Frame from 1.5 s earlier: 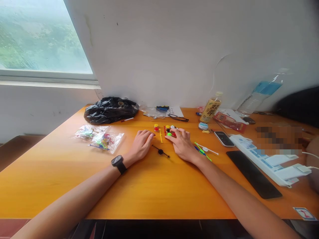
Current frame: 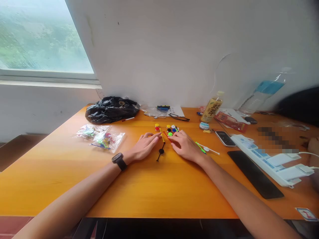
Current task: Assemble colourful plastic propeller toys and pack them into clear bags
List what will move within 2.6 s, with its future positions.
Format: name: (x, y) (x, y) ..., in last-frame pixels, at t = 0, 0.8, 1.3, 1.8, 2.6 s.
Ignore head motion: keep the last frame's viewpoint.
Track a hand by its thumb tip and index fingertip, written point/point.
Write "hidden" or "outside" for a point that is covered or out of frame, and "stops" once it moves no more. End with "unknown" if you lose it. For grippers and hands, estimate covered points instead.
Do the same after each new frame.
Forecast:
black plastic stick with round hub: (161, 151) (161, 151) (162, 152) (174, 159) hidden
orange plastic stick: (166, 136) (168, 137) (163, 151) (175, 150) (182, 142)
left hand: (158, 138)/(164, 136) (157, 135)/(156, 142) (156, 136)/(154, 145) (158, 137)/(155, 146) (165, 152)/(168, 140)
right hand: (173, 143)/(168, 141) (175, 138)/(173, 140) (168, 150)/(165, 153) (171, 155)/(175, 153) (176, 143)/(179, 142)

